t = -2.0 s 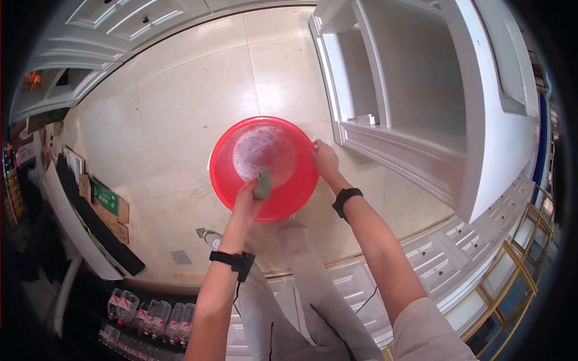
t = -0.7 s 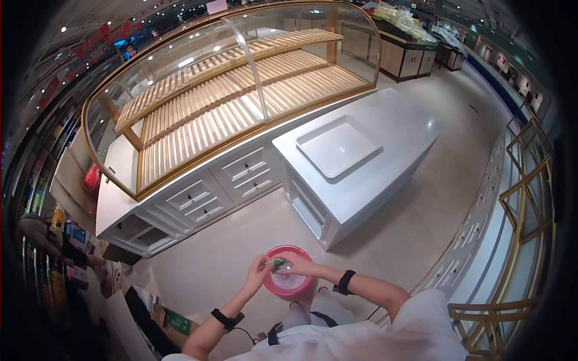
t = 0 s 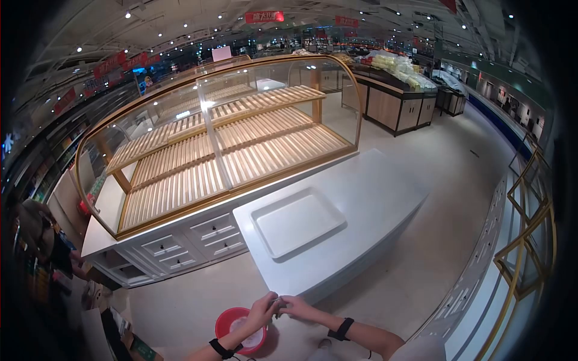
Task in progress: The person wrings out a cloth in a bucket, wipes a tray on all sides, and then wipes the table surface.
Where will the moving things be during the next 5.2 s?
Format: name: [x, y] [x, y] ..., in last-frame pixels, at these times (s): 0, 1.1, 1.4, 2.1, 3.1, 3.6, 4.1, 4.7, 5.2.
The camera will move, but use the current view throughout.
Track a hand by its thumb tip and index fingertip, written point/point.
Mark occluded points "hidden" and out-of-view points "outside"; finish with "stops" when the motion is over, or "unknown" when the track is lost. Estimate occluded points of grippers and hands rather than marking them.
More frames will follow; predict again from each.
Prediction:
green cloth: [279, 307] [312, 223] [314, 215] [342, 222] [351, 215] [346, 225] [335, 243] [370, 308] [380, 292]
white rectangular tray: [297, 222] [297, 222] [297, 222] [297, 222] [295, 222] [304, 231] [304, 302] [374, 357] [336, 354]
left hand: [278, 302]/[276, 299] [304, 224]/[301, 222] [301, 209]/[301, 210] [277, 257]/[276, 258] [276, 252]/[268, 255] [301, 278]/[295, 277] [316, 344]/[311, 345] outside outside
right hand: [277, 310]/[276, 304] [313, 217]/[313, 214] [321, 208]/[318, 207] [341, 215]/[338, 217] [342, 204]/[347, 206] [339, 205]/[340, 207] [352, 250]/[350, 247] [380, 297]/[382, 299] [366, 287]/[366, 286]

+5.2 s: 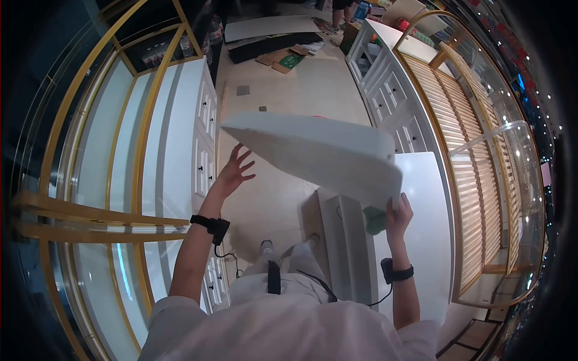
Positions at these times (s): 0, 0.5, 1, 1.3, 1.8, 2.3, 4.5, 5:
green cloth: [375, 219] [394, 253] [391, 270] [397, 267] [403, 275] [414, 272] hidden hidden
white rectangular tray: [321, 155] [356, 202] [394, 213] stops
left hand: [236, 150]/[242, 144] [313, 173]/[314, 168] [383, 181]/[374, 177] [386, 187]/[382, 179] [442, 128]/[451, 120] unknown
right hand: [390, 202]/[392, 200] [392, 251]/[394, 245] [406, 261]/[411, 258] [410, 258]/[415, 258] [410, 274]/[407, 275] [419, 271]/[416, 272] unknown

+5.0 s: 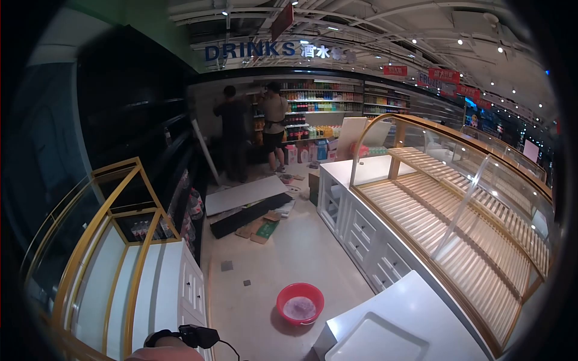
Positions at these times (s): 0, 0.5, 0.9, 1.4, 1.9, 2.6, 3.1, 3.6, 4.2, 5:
white rectangular tray: [379, 345] [379, 345] [379, 345] [379, 345] [379, 345] [378, 355] stops

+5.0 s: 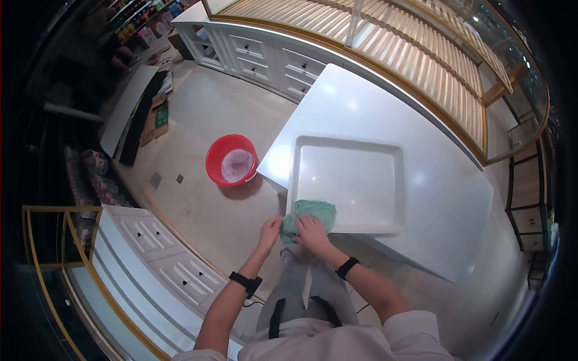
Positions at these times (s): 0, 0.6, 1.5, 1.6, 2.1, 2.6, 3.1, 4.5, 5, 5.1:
green cloth: [309, 218] [319, 218] [383, 217] [382, 215] [389, 207] [473, 143] [416, 154] [454, 126] [445, 124] [452, 125]
white rectangular tray: [348, 186] [350, 185] [353, 161] [357, 157] [374, 142] [420, 141] [429, 142] [435, 158] [429, 152] [424, 152]
left hand: [279, 217]/[283, 221] [303, 208]/[298, 216] [310, 154]/[289, 151] [315, 148]/[292, 144] [352, 142]/[324, 119] [404, 161]/[388, 120] [409, 168]/[390, 130] [419, 137]/[420, 93] [405, 139]/[409, 94] [401, 144]/[409, 97]
right hand: [296, 234]/[296, 220] [305, 232]/[302, 226] [378, 234]/[376, 225] [379, 234]/[376, 224] [396, 204]/[384, 201] [475, 156]/[459, 125] [408, 170]/[405, 149] [436, 152]/[436, 112] [431, 142]/[432, 118] [439, 140]/[439, 119]

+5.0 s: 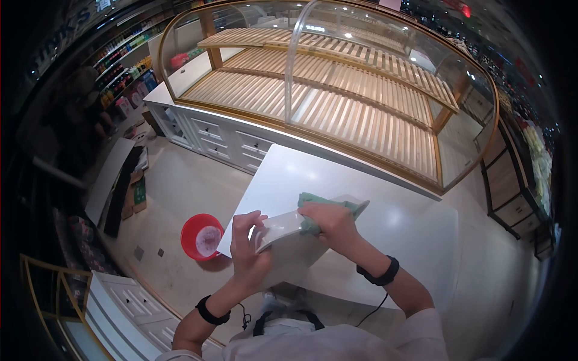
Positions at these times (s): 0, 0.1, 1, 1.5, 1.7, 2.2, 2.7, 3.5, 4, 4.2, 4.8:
green cloth: [323, 210] [337, 206] [339, 201] [338, 198] [335, 191] [326, 180] [322, 175] [360, 208] [380, 200] [336, 212] [265, 202]
white rectangular tray: [303, 239] [296, 240] [293, 228] [305, 234] [309, 232] [300, 231] [300, 234] [280, 215] [293, 217] [298, 223] [307, 234]
left hand: [273, 238]/[258, 214] [270, 242]/[256, 218] [257, 257]/[255, 219] [282, 241]/[290, 208] [286, 237]/[284, 204] [280, 236]/[268, 213] [283, 220]/[277, 209] [236, 220]/[233, 198] [226, 201]/[228, 210] [242, 208]/[243, 218] [263, 222]/[259, 223]
right hand: [314, 227]/[305, 212] [327, 220]/[319, 207] [338, 204]/[335, 192] [332, 200]/[335, 187] [329, 194]/[331, 181] [322, 181]/[321, 169] [319, 178]/[321, 167] [362, 204]/[363, 200] [384, 196]/[388, 193] [350, 192]/[343, 189] [267, 204]/[266, 184]

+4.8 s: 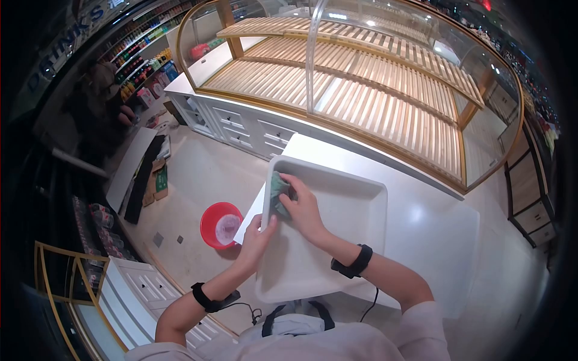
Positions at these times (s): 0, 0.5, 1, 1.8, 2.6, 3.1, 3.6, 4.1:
green cloth: [279, 195] [310, 197] [361, 196] [278, 223] [337, 206] [360, 212] [268, 224] [286, 250]
white rectangular tray: [322, 230] [337, 234] [317, 238] [318, 234] [312, 229] [308, 232] [325, 230] [326, 210]
left hand: [276, 215]/[273, 216] [271, 220]/[275, 219] [256, 225]/[261, 226] [251, 218]/[257, 218] [239, 223]/[250, 224] [239, 217]/[246, 221] [259, 216]/[263, 217] [255, 201]/[264, 203]
right hand: [281, 197]/[281, 176] [293, 208]/[291, 187] [353, 203]/[356, 186] [260, 244]/[255, 217] [323, 224]/[315, 199] [358, 213]/[356, 191] [267, 233]/[260, 208] [273, 275]/[265, 260]

